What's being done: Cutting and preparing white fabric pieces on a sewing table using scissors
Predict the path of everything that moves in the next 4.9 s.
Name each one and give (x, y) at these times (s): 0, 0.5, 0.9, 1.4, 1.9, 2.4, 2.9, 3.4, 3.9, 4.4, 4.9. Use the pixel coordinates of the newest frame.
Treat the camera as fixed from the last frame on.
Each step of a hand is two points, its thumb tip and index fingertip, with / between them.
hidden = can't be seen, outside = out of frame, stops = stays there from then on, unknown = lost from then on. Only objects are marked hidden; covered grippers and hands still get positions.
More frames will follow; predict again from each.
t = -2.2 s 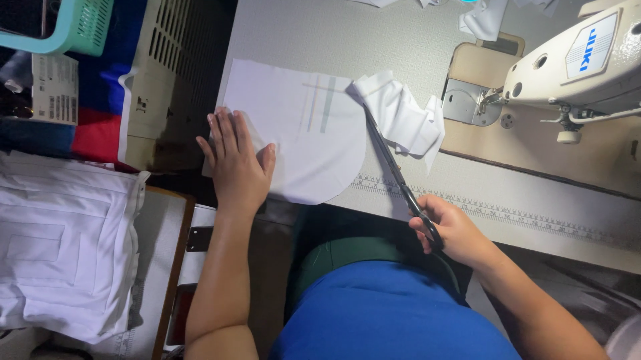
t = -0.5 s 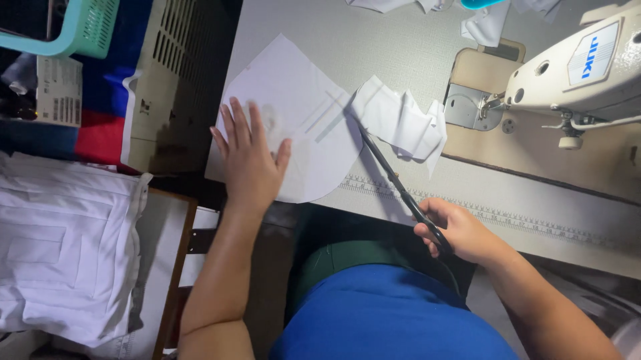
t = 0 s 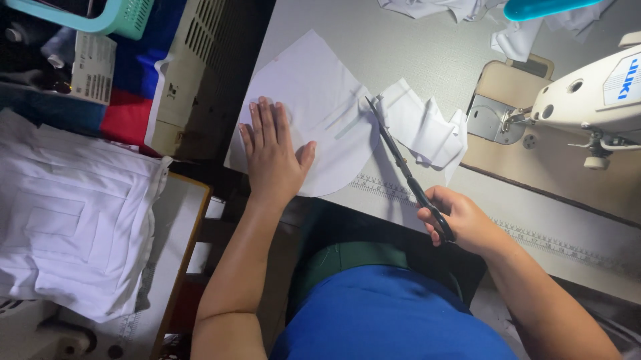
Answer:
black tailor scissors: (410, 178) (413, 190) (402, 180) (403, 179) (398, 179) (384, 163) (388, 168) (379, 154) (399, 168) (385, 150) (403, 162)
left hand: (313, 143)/(279, 105) (307, 141)/(278, 96) (306, 141)/(278, 95) (304, 139)/(280, 92) (341, 156)/(318, 111) (342, 157)/(317, 113) (336, 166)/(317, 118) (336, 169)/(319, 121) (328, 181)/(324, 130) (324, 160)/(303, 113) (316, 166)/(306, 114)
right hand: (413, 211)/(417, 213) (420, 229)/(425, 229) (408, 215)/(413, 215) (408, 216)/(415, 216) (402, 214)/(407, 212) (387, 195)/(391, 200) (388, 201)/(395, 205) (382, 183)/(386, 190) (407, 204)/(413, 205) (392, 185)/(398, 188) (411, 195)/(418, 195)

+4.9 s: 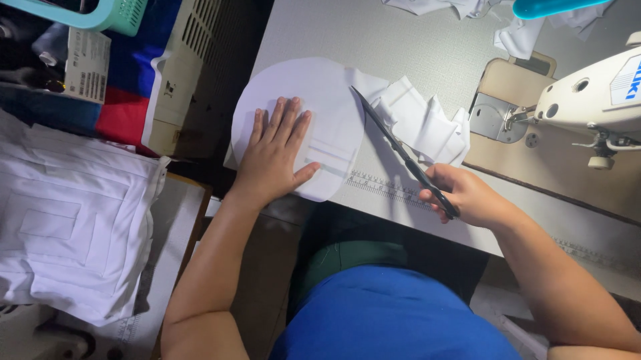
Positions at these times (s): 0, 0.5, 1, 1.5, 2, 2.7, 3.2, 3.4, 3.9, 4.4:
black tailor scissors: (408, 161) (401, 152) (398, 144) (401, 147) (390, 136) (416, 131) (431, 170) (423, 174) (408, 155) (409, 152)
left hand: (320, 166)/(309, 113) (314, 169)/(311, 116) (312, 169)/(310, 116) (326, 156)/(313, 102) (329, 159)/(323, 109) (322, 163)/(322, 113) (333, 159)/(342, 111) stops
right hand: (415, 195)/(422, 195) (410, 189)/(416, 186) (403, 181)/(414, 181) (410, 186)/(417, 184) (396, 170)/(405, 168) (423, 166)/(431, 166) (443, 203)/(446, 204) (432, 208)/(432, 208) (412, 188)/(417, 191) (412, 188)/(419, 188)

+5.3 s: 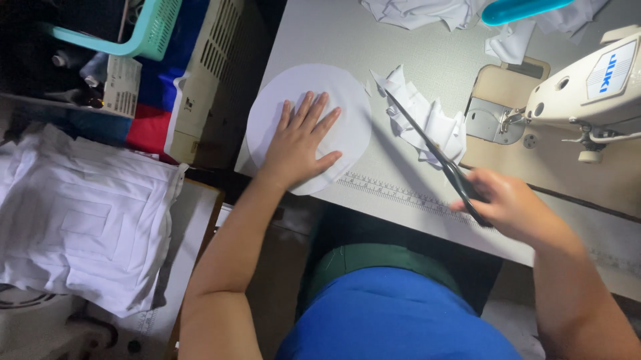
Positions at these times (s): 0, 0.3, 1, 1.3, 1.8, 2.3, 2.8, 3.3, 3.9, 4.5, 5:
black tailor scissors: (443, 160) (530, 207) (588, 174) (582, 165) (582, 165) (603, 174) stops
rounded white fabric with gray stripes: (309, 128) (315, 129) (315, 129) (316, 127) (355, 139) (354, 138) (351, 137) (354, 137) (309, 9) (319, 24) (319, 24)
long white fabric offcut: (426, 120) (426, 120) (448, 115) (455, 121) (455, 121) (455, 121) (455, 121) (455, 121) (455, 121) (456, 126) (484, 122)
left hand: (339, 154)/(338, 109) (385, 147)/(362, 106) (443, 183)/(449, 146) (350, 152)/(349, 117) (413, 177)/(409, 157) (403, 171)/(400, 173) (406, 174)/(400, 174) (403, 166)/(399, 166) outside (440, 74)/(440, 70) (450, 126)/(451, 116)
right hand: (458, 205)/(463, 195) (545, 253)/(548, 244) (569, 218)/(602, 216) (575, 214)/(603, 202) (578, 217)/(606, 203) (614, 215)/(640, 204) (453, 196)/(449, 187) (420, 188)/(417, 180) (420, 188)/(417, 184) (444, 188)/(436, 181) (448, 154)/(442, 135)

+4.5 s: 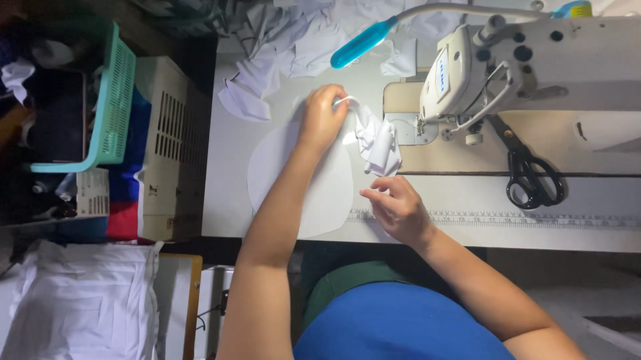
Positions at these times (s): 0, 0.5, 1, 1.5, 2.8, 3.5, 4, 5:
black tailor scissors: (517, 152) (517, 152) (517, 152) (517, 152) (577, 149) (590, 133) (532, 281) (546, 199)
long white fabric offcut: (377, 140) (363, 137) (358, 162) (394, 182) (485, 196) (504, 199) (500, 197) (482, 197)
left hand: (347, 103)/(345, 99) (328, 151)/(327, 143) (261, 166)/(260, 164) (246, 153)/(251, 153) (316, 174)/(320, 173) (376, 175)/(374, 172) (381, 167)/(386, 157) (307, 152)/(307, 135)
right hand: (374, 197)/(362, 193) (346, 171)/(339, 157) (356, 192)/(352, 195) (420, 186)/(416, 184) (605, 194)/(610, 166) (606, 182)/(635, 155) (556, 322)/(528, 295) (555, 244)/(567, 223)

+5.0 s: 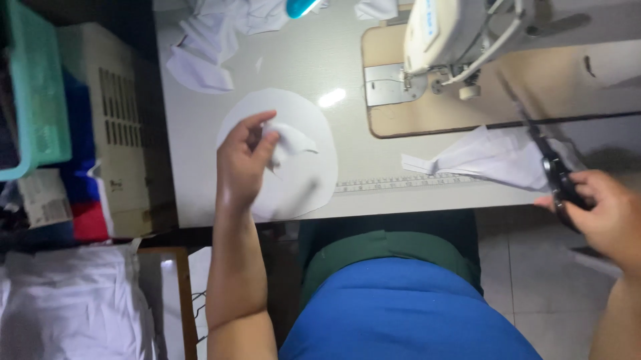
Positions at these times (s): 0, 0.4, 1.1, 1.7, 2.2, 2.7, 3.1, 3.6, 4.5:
black tailor scissors: (547, 155) (536, 114) (538, 111) (518, 91) (523, 85) (523, 80) (520, 75) stops
small white fabric scrap: (288, 142) (261, 123) (268, 115) (277, 140) (274, 124) (268, 116) (263, 118) (270, 124) (279, 134)
left hand: (274, 134)/(273, 114) (259, 117)/(261, 100) (259, 108)/(261, 90) (271, 132)/(275, 113) (269, 105)/(274, 90) (240, 107)/(249, 89) (235, 122)/(238, 95) (290, 140)/(284, 131) (313, 154)/(312, 155)
right hand: (555, 203)/(569, 179) (524, 162)/(550, 149) (530, 163)/(550, 157) (502, 132)/(531, 126) (506, 123)/(533, 125) (518, 118)/(539, 107) (521, 115)/(533, 112) (519, 117)/(535, 96) (521, 117)/(534, 97)

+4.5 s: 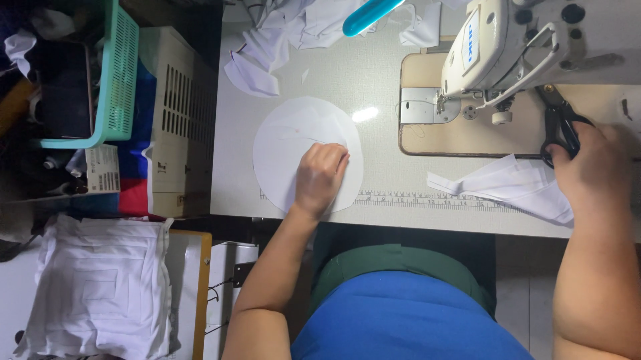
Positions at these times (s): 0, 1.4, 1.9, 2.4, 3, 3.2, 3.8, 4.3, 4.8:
small white fabric scrap: (319, 134) (320, 127) (319, 119) (321, 112) (306, 108) (305, 105) (309, 109) (309, 106) (299, 105)
left hand: (347, 156)/(346, 157) (305, 111)/(307, 109) (304, 101)/(306, 101) (308, 90)/(311, 86) (338, 124)/(337, 124) (338, 119)/(337, 120) (274, 101)/(276, 93) (270, 100)/(271, 102) (270, 114)/(269, 108)
right hand: (554, 147)/(569, 129) (557, 146)/(577, 120) (555, 145)/(577, 118) (557, 144)/(577, 118) (557, 147)/(577, 122) (557, 147)/(576, 122) (568, 148)/(578, 119) (455, 167)/(443, 159) (329, 100)/(326, 98)

